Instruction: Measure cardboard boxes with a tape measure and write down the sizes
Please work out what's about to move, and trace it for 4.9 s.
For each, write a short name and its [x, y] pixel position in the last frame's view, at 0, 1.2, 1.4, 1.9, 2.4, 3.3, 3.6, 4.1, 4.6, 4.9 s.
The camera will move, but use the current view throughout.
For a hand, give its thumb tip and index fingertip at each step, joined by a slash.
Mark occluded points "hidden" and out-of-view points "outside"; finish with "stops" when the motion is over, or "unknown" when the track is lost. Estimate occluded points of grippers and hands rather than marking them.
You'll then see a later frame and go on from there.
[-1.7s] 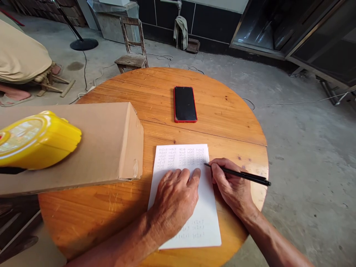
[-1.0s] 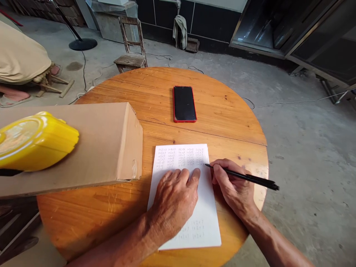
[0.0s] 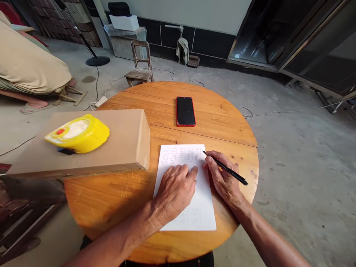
black pen: [225, 168] [236, 221] [215, 216] [213, 203] [183, 176] stops
left hand: [192, 182]/[197, 172] [176, 217]/[187, 204] [175, 218]/[186, 205] [170, 213]/[180, 199] [169, 215]/[181, 201] [170, 216]/[180, 202] [169, 217]/[179, 202] outside/[87, 247] [113, 221]/[107, 209] [111, 231]/[107, 212]
right hand: [209, 159]/[206, 156] [219, 201]/[215, 192] [205, 201]/[200, 189] [211, 192]/[201, 176] [208, 168]/[194, 156] [193, 170]/[189, 162] [210, 201]/[205, 190] [219, 202]/[214, 192] [218, 197]/[213, 189] [219, 196]/[216, 188]

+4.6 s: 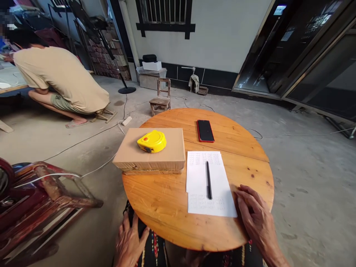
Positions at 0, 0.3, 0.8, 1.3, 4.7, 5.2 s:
brown cardboard box: [151, 151] [151, 151] [151, 151] [151, 151] [151, 151] [156, 158]
left hand: [143, 224]/[137, 212] [142, 232]/[138, 214] [124, 237]/[126, 235] [100, 254]/[99, 240] [114, 241]/[121, 243] [120, 161]/[107, 144]

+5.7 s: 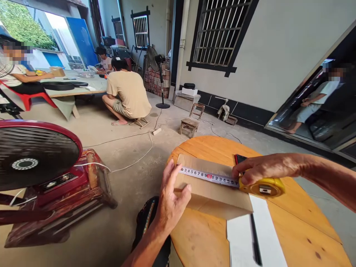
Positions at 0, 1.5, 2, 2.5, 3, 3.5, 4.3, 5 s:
yellow tape measure: hidden outside [262, 266] [265, 236] [266, 230] outside outside [227, 211]
brown cardboard box: [211, 188] [209, 186] [207, 187] [202, 193] [200, 177] [202, 178] [199, 172] [199, 172]
left hand: [184, 184]/[180, 164] [188, 193]/[189, 175] [190, 192]/[189, 173] [180, 194]/[170, 172] [183, 194]/[179, 176] [181, 188]/[180, 177] [184, 194]/[176, 175] [199, 195]/[194, 184]

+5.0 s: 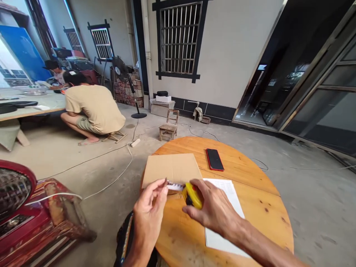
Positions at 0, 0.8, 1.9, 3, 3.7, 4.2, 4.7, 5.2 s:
black pen: [223, 218] [223, 218] [236, 190] [217, 185] stops
yellow tape measure: [193, 196] [170, 163] stops
left hand: [165, 188]/[162, 180] [159, 188]/[153, 174] [206, 213]/[211, 209] [205, 211]/[208, 211] stops
right hand: [188, 206]/[189, 188] [234, 205]/[222, 206] [223, 193]/[223, 198] [210, 191]/[207, 194] stops

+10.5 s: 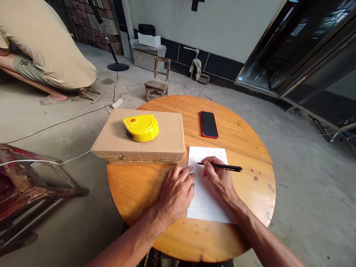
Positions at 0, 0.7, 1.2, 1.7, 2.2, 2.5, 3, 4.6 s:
black pen: [220, 166] [213, 163] [213, 163] [213, 162] [237, 166] [224, 178] [235, 185] [235, 185]
yellow tape measure: [142, 127] [142, 127] [142, 127] [142, 127] [142, 127] [142, 127] [142, 127] [205, 218]
brown cardboard box: [141, 137] [141, 137] [141, 137] [141, 137] [141, 137] [141, 137] [141, 137] [135, 158]
left hand: [190, 183]/[197, 177] [190, 182]/[196, 178] [190, 181]/[196, 177] [190, 181]/[196, 177] [189, 183]/[196, 177] [190, 183]/[196, 177] [191, 184]/[197, 179] [105, 177]/[85, 158]
right hand: [205, 161]/[202, 166] [202, 162]/[199, 166] [202, 162]/[199, 166] [203, 162]/[200, 166] [222, 159]/[219, 153] [227, 174]/[213, 164] [227, 195]/[220, 185] [207, 255]/[203, 182]

